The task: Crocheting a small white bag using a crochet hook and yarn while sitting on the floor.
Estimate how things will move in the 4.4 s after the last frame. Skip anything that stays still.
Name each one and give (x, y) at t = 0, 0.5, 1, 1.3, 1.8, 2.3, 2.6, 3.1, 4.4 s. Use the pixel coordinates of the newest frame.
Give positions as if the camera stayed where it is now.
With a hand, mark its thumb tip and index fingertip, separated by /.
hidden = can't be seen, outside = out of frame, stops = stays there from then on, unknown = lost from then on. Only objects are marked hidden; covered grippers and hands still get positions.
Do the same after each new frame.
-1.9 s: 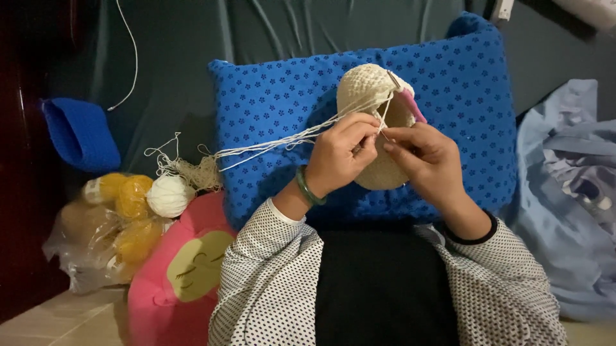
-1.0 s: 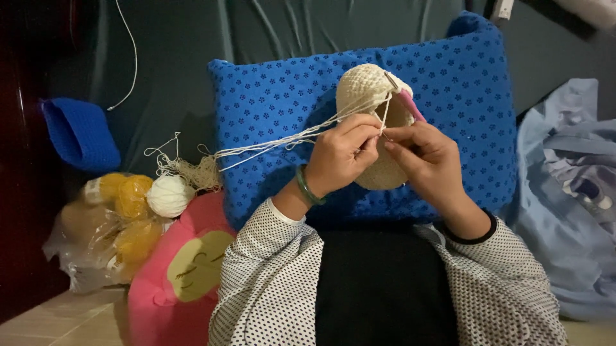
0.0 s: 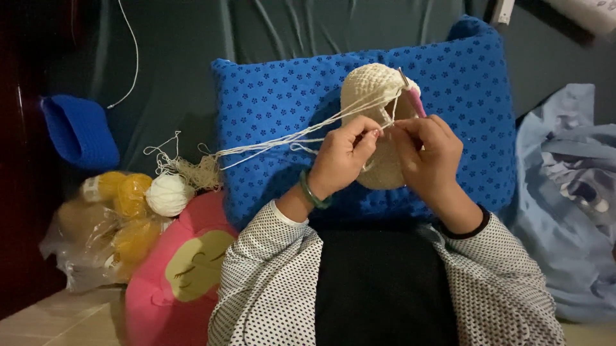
cream crocheted bag: (377, 120) (377, 125) (379, 125) (377, 126) (376, 127) (375, 128) (375, 128) (373, 134) (376, 130)
white yarn strand: (386, 123) (388, 121) (383, 120) (382, 121) (382, 124) (389, 120) (391, 119) (385, 139) (390, 130)
pink crochet hook: (412, 94) (407, 100) (408, 97) (407, 98) (407, 99) (404, 99) (404, 103) (393, 122) (405, 107)
left hand: (375, 135)/(383, 135) (377, 143)/(385, 138) (370, 138)/(382, 129) (366, 138)/(379, 125) (366, 139)/(382, 125) (370, 140)/(387, 127) (375, 145)/(387, 131) (370, 171)/(378, 167) (360, 160)/(372, 156)
right hand: (396, 125)/(397, 125) (408, 117)/(406, 122) (419, 122)/(417, 124) (401, 123)/(398, 126) (395, 125)/(391, 128) (415, 106)/(414, 112) (409, 124)/(408, 128) (408, 146)/(407, 149) (412, 139)/(406, 140)

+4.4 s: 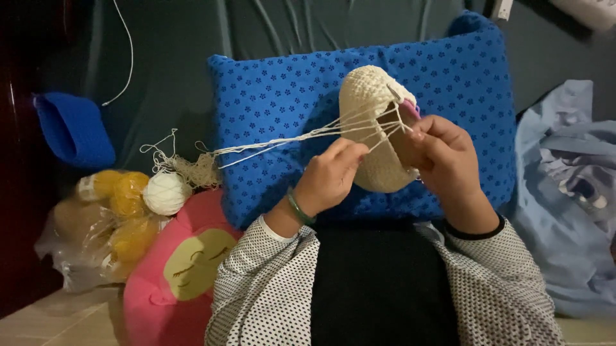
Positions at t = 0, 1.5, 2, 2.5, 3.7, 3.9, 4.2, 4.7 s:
cream crocheted bag: (376, 127) (371, 130) (366, 134) (363, 128) stops
white yarn strand: (391, 127) (375, 146) (378, 156) (373, 143) (367, 147) stops
pink crochet hook: (406, 104) (401, 121) (395, 130) (393, 115) (386, 124) stops
left hand: (360, 158)/(372, 154) (359, 178)/(370, 175) (354, 184)/(367, 180) (370, 178)/(368, 170) (353, 145)/(355, 143) (350, 144)/(351, 144) (347, 143)/(349, 144) (357, 146)/(356, 145)
right hand: (413, 137)/(407, 137) (392, 158)/(382, 160) (387, 160)/(388, 166) (375, 153)/(376, 149) (382, 160)/(380, 159) (382, 158)/(380, 158) (383, 157)/(380, 158) (382, 162)/(376, 162)

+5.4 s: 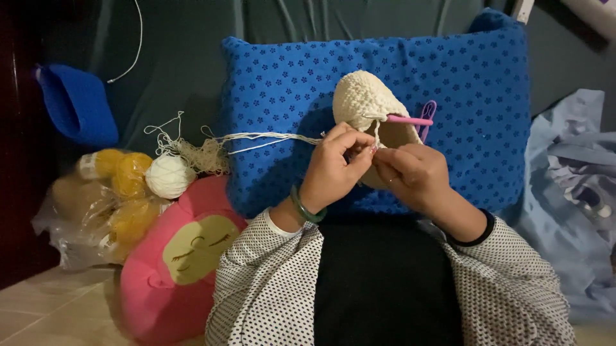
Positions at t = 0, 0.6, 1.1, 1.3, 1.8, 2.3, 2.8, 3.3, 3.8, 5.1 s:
white yarn strand: (377, 143) (373, 139) (375, 139) (373, 136) (373, 133) (372, 133) (372, 130) (371, 131) (371, 131) (376, 125)
left hand: (372, 151)/(375, 145) (370, 141)/(371, 139) (371, 138)/(374, 136) (371, 138)/(373, 136) (371, 136)/(373, 134) (371, 138)/(373, 137) (370, 137)/(374, 135) (368, 137)/(372, 137) (368, 138)/(371, 139) (382, 135)/(380, 132)
right hand: (380, 162)/(375, 154) (399, 143)/(389, 141) (393, 143)/(390, 146) (386, 147)/(384, 140) (374, 150)/(379, 140) (374, 146)/(379, 137) (375, 142)/(376, 134) (373, 146)/(373, 137) (374, 147)/(375, 135) (383, 144)/(380, 135)

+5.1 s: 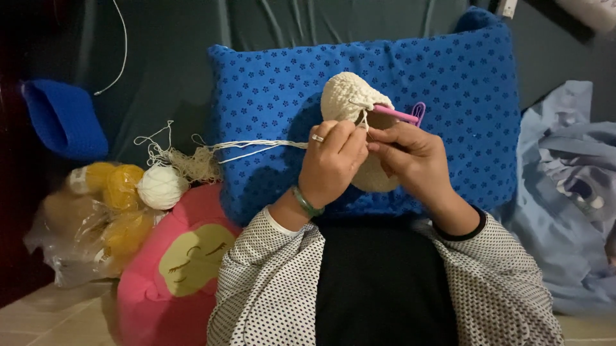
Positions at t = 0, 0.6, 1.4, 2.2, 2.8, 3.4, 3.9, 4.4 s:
pink crochet hook: (389, 112) (390, 111) (391, 110) (390, 112) (395, 107) (395, 107) (400, 105) (401, 107)
left hand: (371, 135)/(368, 132) (372, 135)/(369, 127) (376, 133)/(374, 128) (379, 133)/(379, 131) (363, 132)/(368, 126) (365, 134)/(368, 131) (366, 146)/(372, 150) (366, 163)/(369, 161)
right hand: (372, 144)/(369, 136) (373, 145)/(368, 128) (374, 143)/(372, 131) (376, 139)/(374, 129) (380, 135)/(375, 130) (380, 127)/(376, 126) (391, 123)/(386, 126) (389, 123)/(384, 125)

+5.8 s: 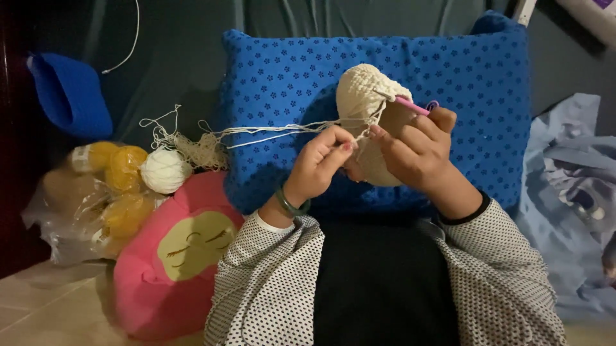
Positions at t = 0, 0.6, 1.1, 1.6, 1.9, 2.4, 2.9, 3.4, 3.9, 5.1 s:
cream crocheted bag: (374, 121) (367, 121) (360, 126) (368, 128) (369, 128) (372, 129) (375, 130) (375, 127) (373, 123) (369, 128)
white yarn strand: (365, 136) (364, 149) (361, 159) (362, 160) (373, 157) (369, 143) (369, 139) (369, 137) (378, 136) (374, 142)
pink crochet hook: (405, 104) (382, 118) (373, 131) (381, 114) (378, 115) (391, 110) (394, 115) (394, 106) (399, 106) (386, 117)
left hand: (345, 146)/(355, 150) (356, 150)/(357, 155) (358, 163)/(358, 171) (346, 142)/(352, 146) (338, 140)/(342, 147) (309, 139)/(314, 149) (290, 152)/(304, 143) (376, 215)/(384, 193) (378, 174)/(383, 158) (368, 142)/(368, 145)
right hand: (382, 124)/(369, 126) (365, 164)/(368, 167) (369, 170)/(372, 177) (394, 194)/(397, 191) (439, 216)/(442, 204) (479, 182)/(495, 173) (597, 148)/(561, 162) (501, 185)/(498, 188) (386, 160)/(390, 160) (420, 160)/(425, 171)

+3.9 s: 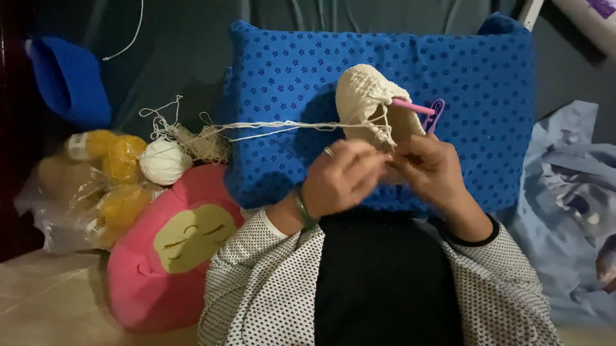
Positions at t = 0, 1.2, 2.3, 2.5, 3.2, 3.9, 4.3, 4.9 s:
cream crocheted bag: (378, 121) (375, 126) (384, 126) (382, 127) (386, 111) (387, 116) (385, 120) (387, 122)
white yarn strand: (383, 135) (379, 140) (388, 122) (386, 125) (400, 126) (401, 134) (380, 128) (368, 126)
pink crochet hook: (405, 105) (392, 116) (406, 104) (403, 107) (415, 96) (416, 102) (411, 104) (410, 107)
left hand: (382, 173)/(388, 157) (374, 141)/(373, 143) (368, 132)/(371, 129) (370, 134)/(379, 114) (372, 134)/(382, 121) (380, 141)/(391, 115) (363, 127)/(371, 120) (272, 100)/(309, 99)
right hand: (389, 160)/(393, 160) (425, 160)/(430, 171) (495, 143)/(483, 99) (483, 145)/(469, 89) (425, 193)/(413, 109) (413, 199)/(407, 124) (419, 198)/(423, 113) (419, 195)/(426, 116)

